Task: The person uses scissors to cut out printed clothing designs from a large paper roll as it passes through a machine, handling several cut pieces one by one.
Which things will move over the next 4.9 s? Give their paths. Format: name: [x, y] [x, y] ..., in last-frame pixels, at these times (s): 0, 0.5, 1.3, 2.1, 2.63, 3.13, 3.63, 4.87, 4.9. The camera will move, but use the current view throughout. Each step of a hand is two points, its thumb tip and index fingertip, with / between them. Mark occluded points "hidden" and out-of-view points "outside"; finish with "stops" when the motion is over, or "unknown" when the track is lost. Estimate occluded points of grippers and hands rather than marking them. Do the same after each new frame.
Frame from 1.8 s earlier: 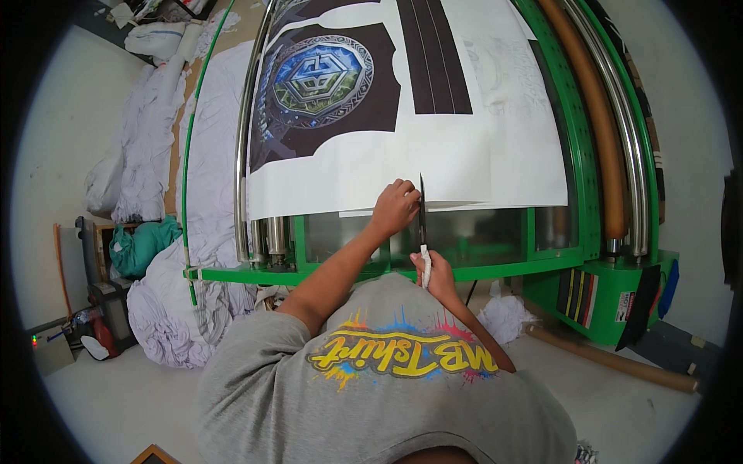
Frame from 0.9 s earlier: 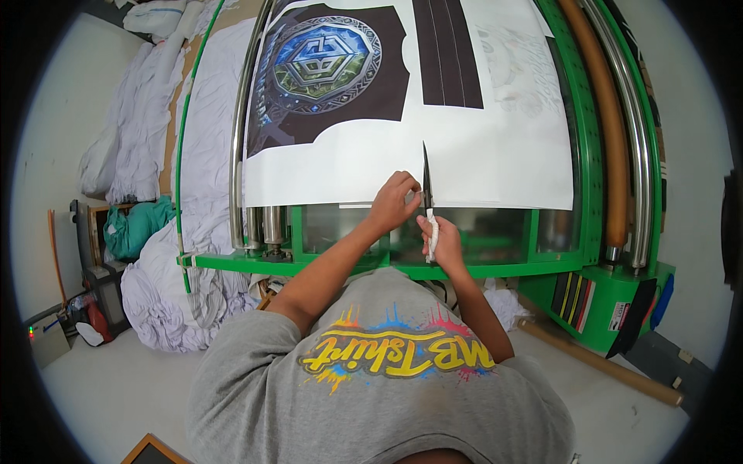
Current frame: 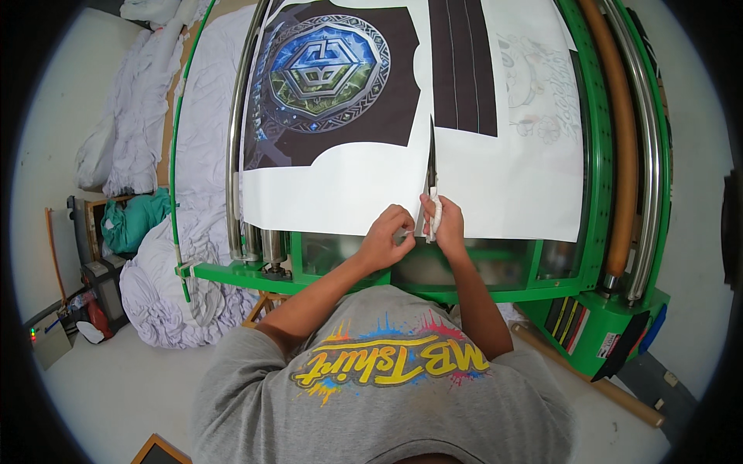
white-handled scissors: [433, 180] [431, 132] [433, 52] [429, 0] [452, 98] [445, 240] [425, 288] stops
large sheet with blue emblem shirt prints: [329, 79] [326, 70] [335, 38] [341, 22] [340, 17] [326, 36] [278, 70] stops
left hand: [410, 235]/[408, 228] [409, 238]/[408, 231] [411, 245]/[411, 238] [409, 255]/[410, 246] [407, 246]/[405, 240] [390, 213]/[386, 211] [388, 222]/[385, 218] [308, 213]/[314, 215] [309, 214]/[314, 215]
right hand: [422, 195]/[425, 213] [423, 151]/[428, 176] [423, 82]/[431, 108] [420, 16]/[427, 36] [436, 135]/[439, 139] [435, 264]/[450, 237] [416, 226]/[416, 224] [410, 198]/[408, 199] [410, 199]/[408, 200]

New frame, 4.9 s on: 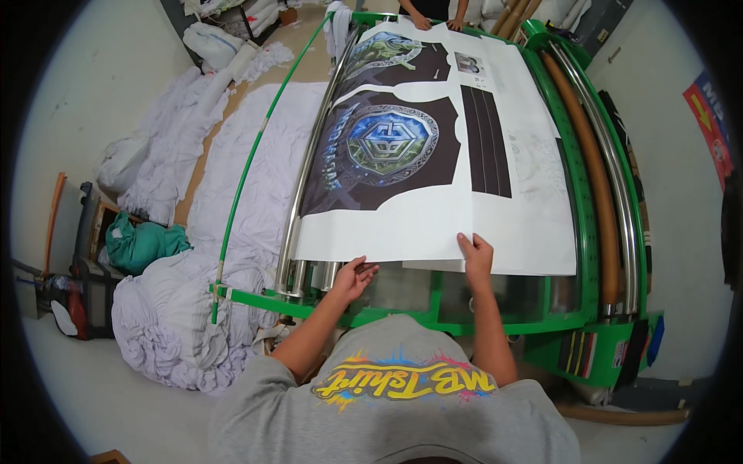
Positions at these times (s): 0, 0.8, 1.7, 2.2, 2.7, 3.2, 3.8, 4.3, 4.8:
white-handled scissors: [496, 263] [496, 263] [480, 273] [479, 277] [501, 285] [514, 282] [500, 291] [499, 270] [491, 255]
large sheet with blue emblem shirt prints: [387, 129] [357, 125] [309, 142] [325, 130] [336, 141] [336, 141] hidden hidden hidden
paper piece with dark striped rectangle: [485, 139] [485, 139] [485, 139] [485, 139] [485, 142] [476, 138] [450, 157] [440, 164] [434, 167]
paper label with shirt photo and sizes: [470, 65] [470, 65] [470, 65] [470, 65] [492, 72] [506, 79] [487, 88] [476, 91] [473, 88]
short blank white paper offcut: [496, 231] [496, 231] [496, 231] [496, 231] [484, 233] [483, 219] [430, 251] [417, 261] [413, 269]
left hand: [362, 258]/[366, 261] [339, 242]/[332, 233] [249, 244]/[257, 243] [286, 232]/[272, 234] [479, 263]/[481, 239] [460, 239]/[463, 233] [415, 286]/[410, 271] [455, 280]/[438, 261] [463, 255]/[450, 251]
right hand: [461, 235]/[457, 239] [399, 234]/[391, 233] [476, 302]/[483, 295] [480, 308]/[486, 304] [485, 313]/[492, 296] [502, 311]/[507, 292] [519, 314]/[505, 296] [519, 285]/[503, 272] [509, 272]/[497, 260]

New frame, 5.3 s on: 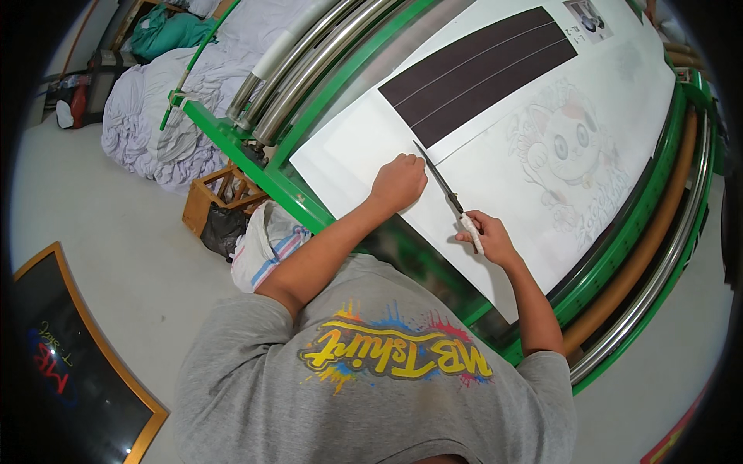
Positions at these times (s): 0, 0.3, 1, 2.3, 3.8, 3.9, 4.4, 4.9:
white-handled scissors: [454, 202] [448, 191] [412, 141] [426, 391] [465, 197] [464, 199] [461, 195] [456, 187]
paper piece with dark striped rectangle: [477, 71] [478, 70] [475, 72] [381, 120] [341, 156] stops
paper label with shirt photo and sizes: [586, 20] [585, 19] [579, 16] [545, 55] [474, 83] stops
long blank white paper offcut: hidden hidden hidden [612, 46] [554, 47] [554, 48] [549, 40] [549, 40]
left hand: [423, 175]/[417, 171] [421, 176]/[417, 172] [427, 211]/[419, 204] [308, 223]/[309, 213] [433, 172]/[425, 166] [433, 172]/[426, 168] [432, 172]/[428, 169] [432, 176]/[428, 175]
right hand: [454, 238]/[463, 223] [450, 225]/[456, 212] [419, 179]/[426, 161] [417, 390]/[439, 387] [463, 235]/[472, 220] [462, 235]/[472, 220] [459, 234]/[470, 221] [455, 222]/[464, 212]

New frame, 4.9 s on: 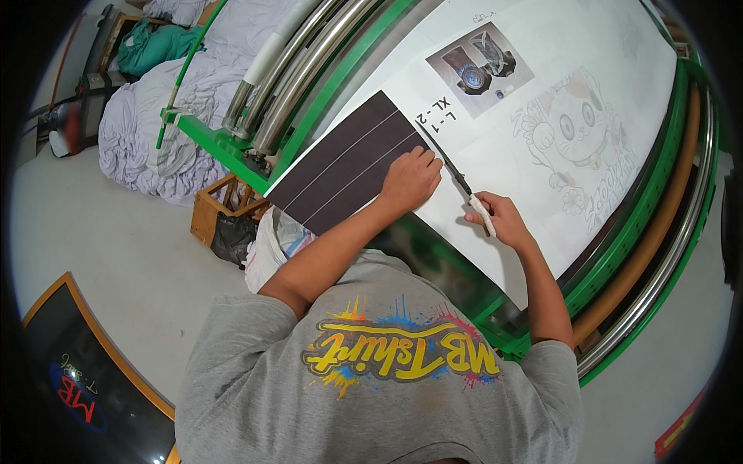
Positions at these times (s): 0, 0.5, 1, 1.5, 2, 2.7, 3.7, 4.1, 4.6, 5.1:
white-handled scissors: [462, 182] [436, 143] [448, 131] [576, 264] [587, 266] [511, 221] [399, 217] [396, 208] [390, 210] [377, 191]
paper piece with dark striped rectangle: [348, 162] [346, 161] [354, 175] [490, 223] [503, 203] [497, 218] stops
paper label with shirt photo and sizes: [474, 75] [474, 75] [474, 75] [474, 75] [474, 70] [361, 109] [300, 173] [300, 173] [297, 176] [297, 184]
long blank white paper offcut: [549, 28] [549, 28] [549, 28] [549, 28] [557, 32] [491, 78] [384, 131] [383, 130] [379, 134] [375, 132]
left hand: [437, 173]/[433, 172] [437, 181]/[432, 177] [442, 214]/[432, 204] [421, 171]/[415, 156] [423, 109]/[404, 83] [298, 155]/[289, 141] [377, 196]/[360, 172] [374, 191]/[361, 173] [365, 192]/[361, 184] [361, 201]/[357, 196]
right hand: [464, 218]/[472, 206] [440, 170]/[442, 169] [450, 178]/[458, 160] [566, 267]/[582, 263] [580, 276]/[594, 269] [494, 254]/[500, 240] [396, 252]/[408, 236] [392, 245]/[409, 229] [385, 245]/[402, 233] [370, 221]/[389, 211]

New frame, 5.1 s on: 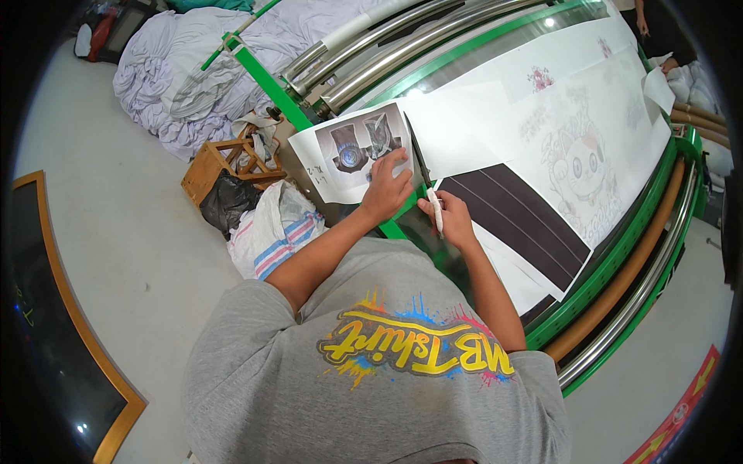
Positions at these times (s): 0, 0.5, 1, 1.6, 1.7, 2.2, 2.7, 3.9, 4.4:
white-handled scissors: [426, 179] [418, 160] [502, 149] [596, 204] [594, 208] [598, 221] [552, 283] [471, 266] [548, 250]
paper piece with dark striped rectangle: [518, 223] [518, 223] [518, 223] [518, 223] [518, 223] [518, 223] [518, 223] [484, 181] [488, 174]
paper label with shirt photo and sizes: [353, 151] [352, 154] [397, 163] [538, 141] [543, 140] [521, 109] stops
long blank white paper offcut: [461, 125] [461, 125] [461, 125] [460, 136] [458, 138] [452, 154] [465, 225] [433, 362] hidden
left hand: [410, 184]/[408, 178] [407, 189]/[406, 181] [424, 212]/[424, 189] [425, 147]/[425, 119] [415, 146]/[417, 122] [394, 151]/[398, 140] [422, 251]/[437, 244] [395, 123]/[401, 118] [419, 110]/[422, 105]
right hand: [418, 201]/[427, 202] [413, 183]/[423, 181] [466, 173]/[476, 165] [566, 191]/[564, 192] [563, 191]/[561, 193] [541, 200]/[548, 208] [447, 255]/[463, 251] [433, 290]/[450, 276] [456, 194]/[426, 199]

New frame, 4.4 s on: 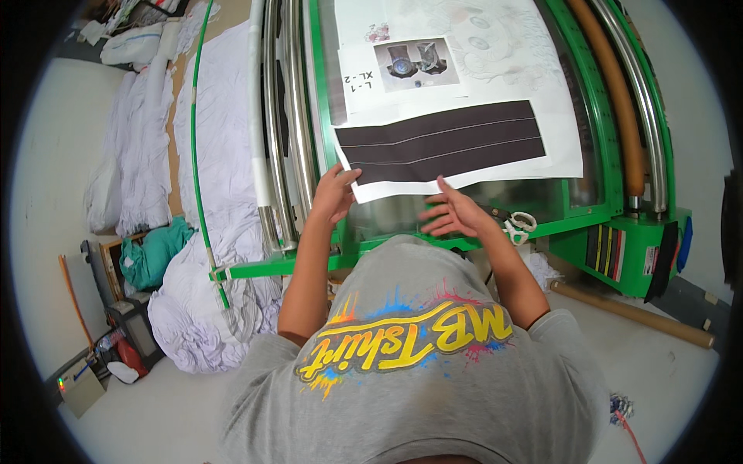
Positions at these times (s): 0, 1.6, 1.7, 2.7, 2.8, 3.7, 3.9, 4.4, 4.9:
left hand: [357, 171]/[355, 162] [352, 191]/[339, 179] [351, 191]/[339, 179] [400, 181]/[394, 150] [402, 182]/[397, 150] [399, 187]/[393, 153] [398, 187]/[393, 151] [434, 198]/[422, 218] [365, 152]/[365, 126]
right hand: [445, 178]/[437, 199] [451, 153]/[442, 158] [450, 149]/[441, 155] [458, 137]/[459, 132] [459, 139]/[461, 133] [465, 137]/[467, 122] [464, 128]/[468, 115] [484, 103]/[485, 93] [528, 151]/[532, 138]

